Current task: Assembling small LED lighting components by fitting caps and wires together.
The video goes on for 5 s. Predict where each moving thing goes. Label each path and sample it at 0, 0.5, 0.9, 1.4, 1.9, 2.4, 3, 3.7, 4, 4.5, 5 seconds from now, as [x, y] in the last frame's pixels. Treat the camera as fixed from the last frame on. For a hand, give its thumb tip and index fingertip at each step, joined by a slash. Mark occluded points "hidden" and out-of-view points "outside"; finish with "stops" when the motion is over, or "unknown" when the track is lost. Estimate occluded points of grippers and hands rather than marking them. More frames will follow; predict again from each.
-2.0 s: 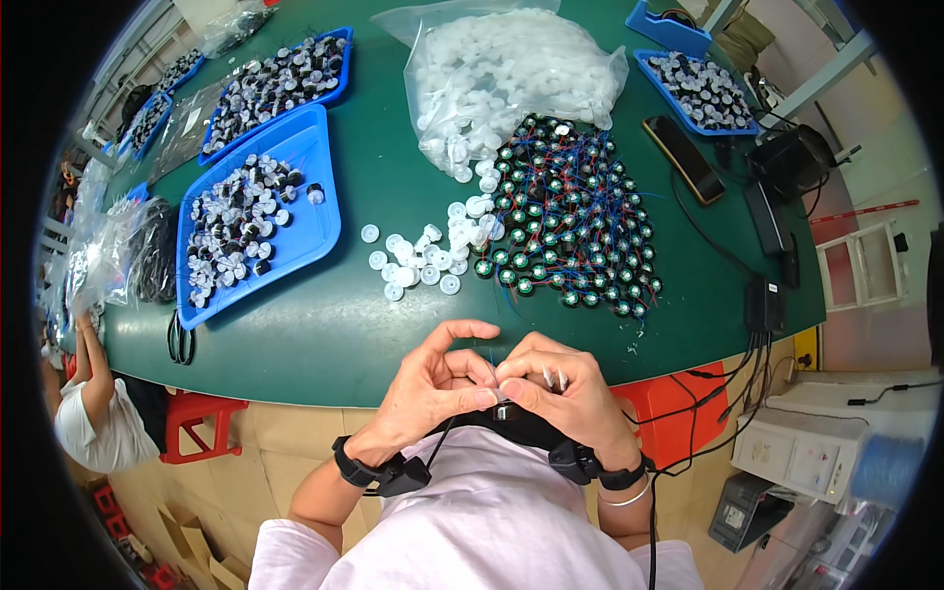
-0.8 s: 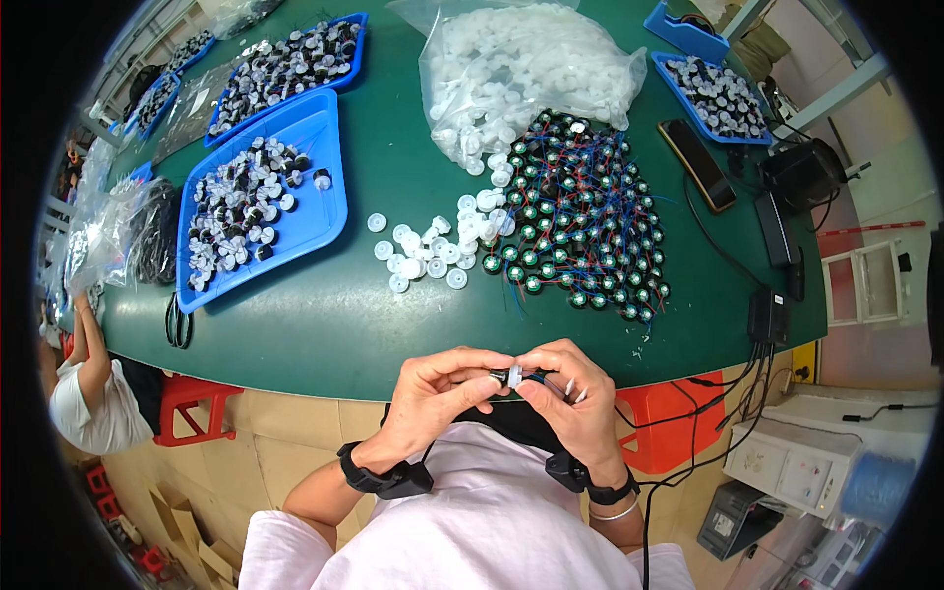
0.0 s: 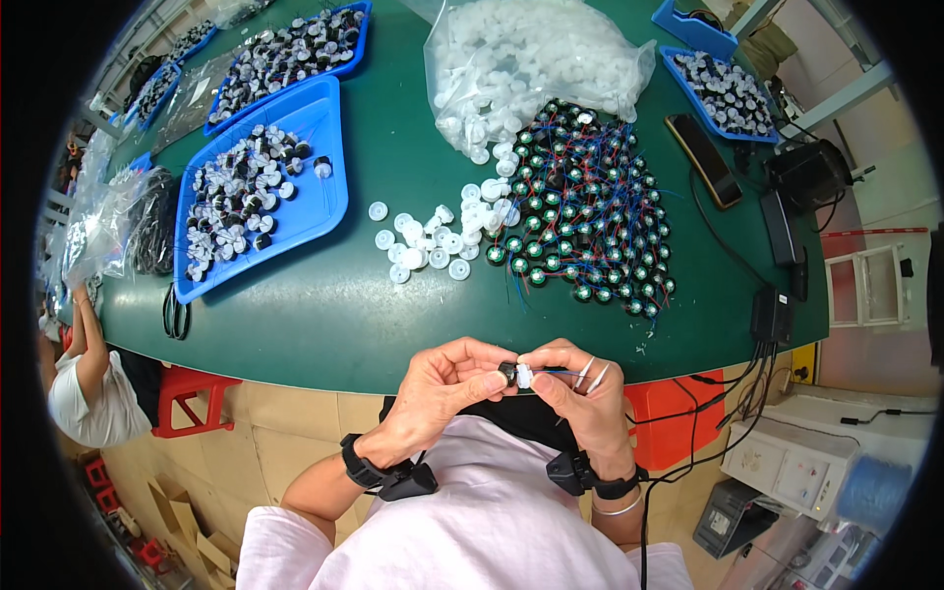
white tweezers: [592, 375] [574, 393] [564, 394] [567, 382] [583, 392] [632, 402] [596, 357] [546, 359] [530, 361] [518, 368] [511, 371]
translucent white plastic cap: [525, 376] [519, 373] [512, 370] [510, 362] [517, 371] [502, 368] [281, 211] stops
black LED module with wires: [507, 373] [508, 370] [504, 370] [501, 360] [508, 370] [502, 357] [286, 206] stops
translucent white plastic cap: [459, 268] [459, 268] [459, 268] [459, 268] [459, 268] [459, 268] [459, 268] [479, 310] [498, 352] [498, 356] [496, 365]
left hand: [501, 378]/[509, 360] [503, 381]/[506, 359] [497, 370]/[502, 363] [494, 361]/[500, 354] [510, 361]/[514, 369] [498, 373]/[506, 345] [372, 258]/[379, 225] [470, 323]/[468, 297] [496, 371]/[499, 339] [481, 350]/[500, 340] [494, 369]/[503, 349]
right hand: [536, 379]/[525, 364] [522, 380]/[524, 360] [512, 376]/[516, 359] [513, 372]/[516, 356] [529, 369]/[535, 365] [562, 384]/[570, 370] [575, 334]/[566, 334] [526, 364]/[539, 333] [522, 383]/[535, 359] [523, 385]/[522, 368] [523, 394]/[523, 378]

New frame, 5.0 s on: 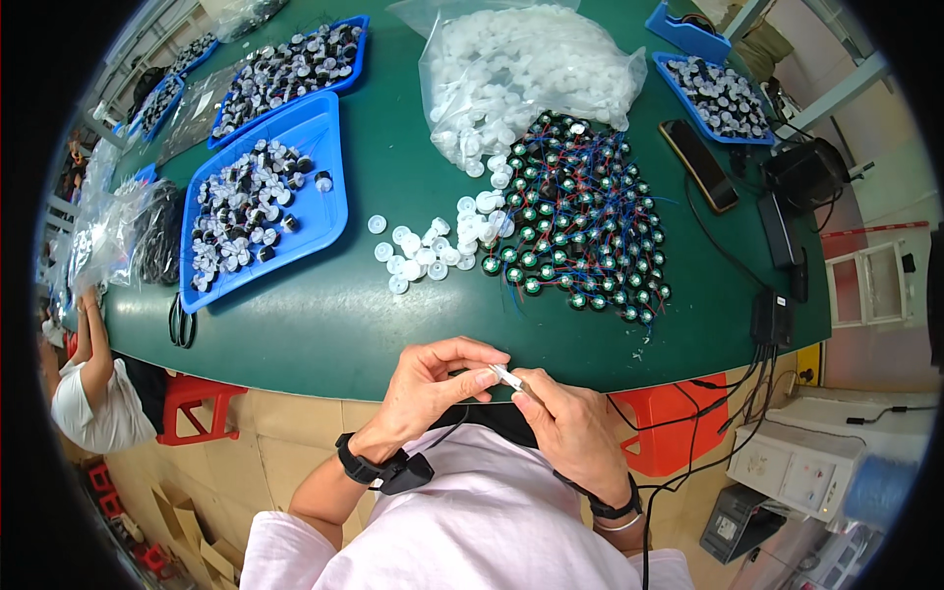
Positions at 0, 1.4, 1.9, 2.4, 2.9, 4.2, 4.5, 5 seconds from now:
white tweezers: [507, 378] [546, 390] [557, 385] [579, 408] [561, 438] [552, 428] stops
black LED module with wires: [533, 286] [515, 391] [551, 388] [577, 403] [566, 411] hidden hidden [551, 408]
left hand: [491, 376]/[500, 356] [506, 379]/[513, 369] [467, 345]/[471, 339] [470, 346]/[499, 340] [478, 351]/[501, 345] [481, 358]/[501, 351] stops
right hand: [520, 400]/[520, 384] [521, 405]/[544, 353] [530, 381]/[535, 376] [541, 376]/[544, 364] [542, 381]/[546, 367] [529, 381]/[532, 365] [529, 381]/[531, 366] [515, 374]/[518, 365]

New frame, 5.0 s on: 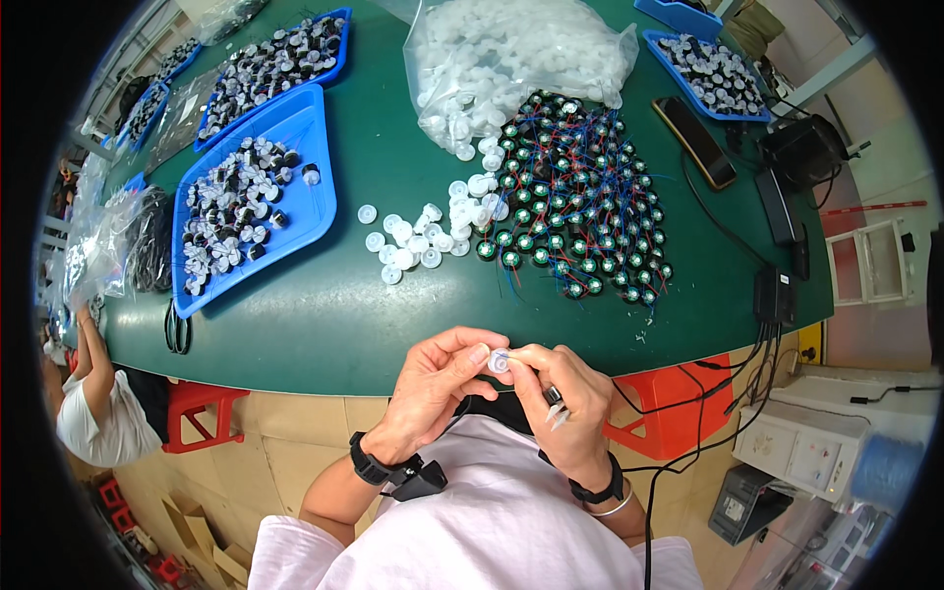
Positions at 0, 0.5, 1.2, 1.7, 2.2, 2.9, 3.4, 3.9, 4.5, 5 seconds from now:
white tweezers: [558, 414] [553, 420] [549, 419] [541, 402] [531, 396] [545, 386] [543, 387] [529, 395] [528, 394] [551, 386]
black LED module with wires: [553, 395] [554, 399] [549, 392] [547, 387] [540, 386] [539, 369] [539, 367] [538, 380] [537, 380] [533, 368]

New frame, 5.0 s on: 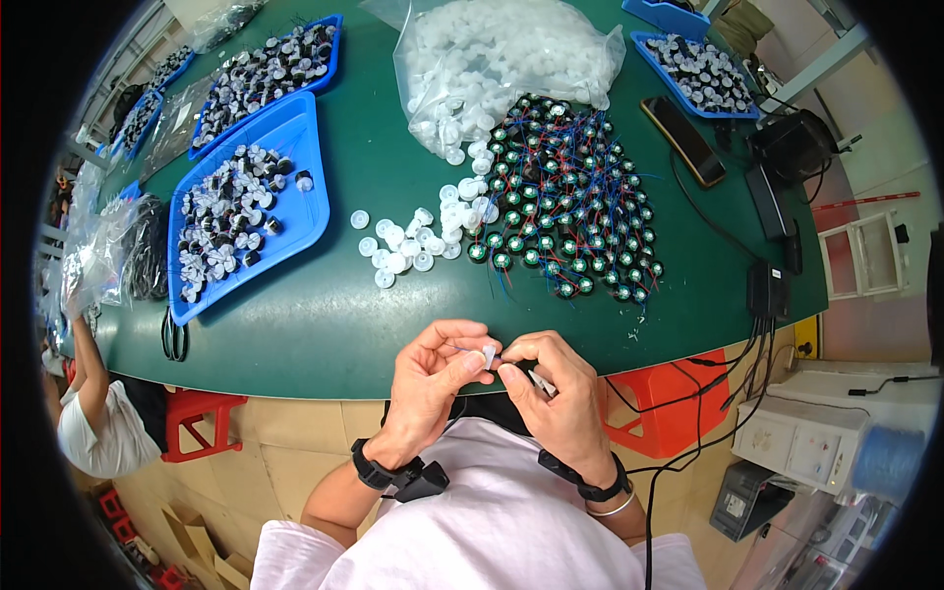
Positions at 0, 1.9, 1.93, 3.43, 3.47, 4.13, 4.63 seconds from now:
white tweezers: [544, 385] [580, 377] [581, 376] [570, 373] [571, 373] [563, 369] [561, 386]
translucent white plastic cap: [487, 357] [517, 368] [517, 368] [512, 362] stops
black LED module with wires: [527, 367] [500, 370] [501, 370] [501, 363] stops
left hand: [476, 353]/[481, 337] [489, 371]/[500, 344] [489, 369]/[500, 343] [496, 377]/[501, 341] [496, 376]/[500, 341] [496, 371]/[497, 341] [493, 372]/[504, 348]
right hand: [505, 365]/[513, 356] [523, 376]/[521, 354] [524, 375]/[522, 355] [516, 369]/[514, 347] [516, 369]/[513, 347] [512, 361]/[510, 345] [512, 375]/[511, 350]

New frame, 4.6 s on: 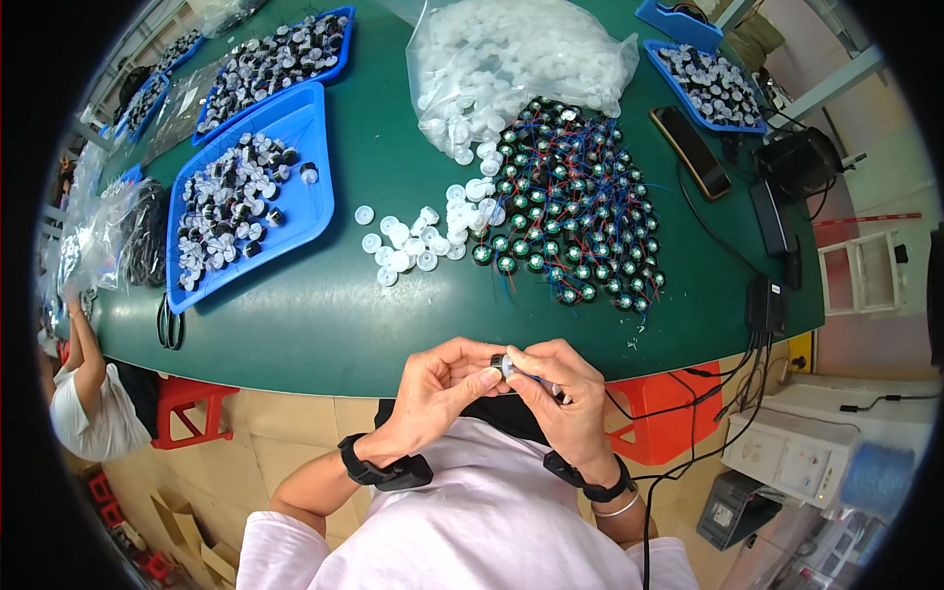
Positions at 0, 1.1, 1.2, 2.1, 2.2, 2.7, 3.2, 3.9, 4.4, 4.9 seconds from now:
white tweezers: [561, 392] [570, 361] [562, 381] [541, 403] [548, 407] [545, 389] [531, 382] [518, 373] [506, 375] [512, 384]
translucent white plastic cap: [507, 366] [504, 358] [498, 367] [474, 360] [433, 324] [287, 178] stops
black LED module with wires: [497, 363] [493, 359] [492, 362] [475, 347] [436, 314] [294, 182] stops
translucent white plastic cap: [364, 214] [364, 214] [364, 214] [364, 214] [364, 214] [372, 214] [481, 348] [488, 361] [488, 367] [497, 375]
left hand: [493, 376]/[504, 352] [486, 360]/[504, 352] [483, 364]/[501, 351] [459, 365]/[454, 345] [363, 309]/[350, 279] [361, 225]/[371, 203] [466, 350]/[483, 332] [476, 338]/[501, 353] [481, 342]/[490, 356] [494, 368]/[492, 369]
right hand: [512, 380]/[512, 355] [513, 371]/[514, 353] [507, 380]/[509, 357] [496, 392]/[489, 404] [504, 393]/[496, 408] [516, 380]/[494, 378] [520, 382]/[510, 385] [517, 383]/[530, 375] [507, 387]/[522, 386] [507, 392]/[521, 390]

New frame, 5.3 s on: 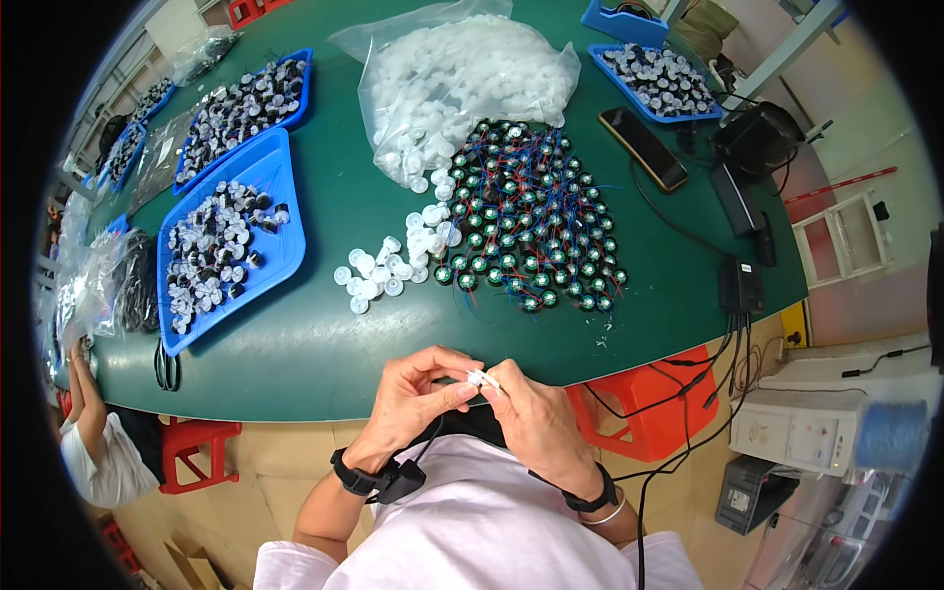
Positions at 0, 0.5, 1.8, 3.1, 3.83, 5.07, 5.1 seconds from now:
white tweezers: [490, 382] [545, 313] [529, 382] [533, 423] [518, 422] [505, 405] [503, 404]
black LED module with wires: [549, 298] [545, 299] [515, 383] [528, 410] hidden [510, 391] [507, 393]
left hand: [469, 385]/[473, 368] [470, 386]/[483, 370] [441, 360]/[451, 354] [443, 360]/[461, 352] [450, 364]/[467, 353] [455, 370]/[467, 355] [455, 371]/[468, 356]
right hand: [484, 388]/[494, 384] [552, 321]/[551, 298] [496, 384]/[502, 382] [501, 381]/[498, 368] [492, 381]/[494, 365] [481, 375]/[492, 368] [480, 375]/[491, 369]

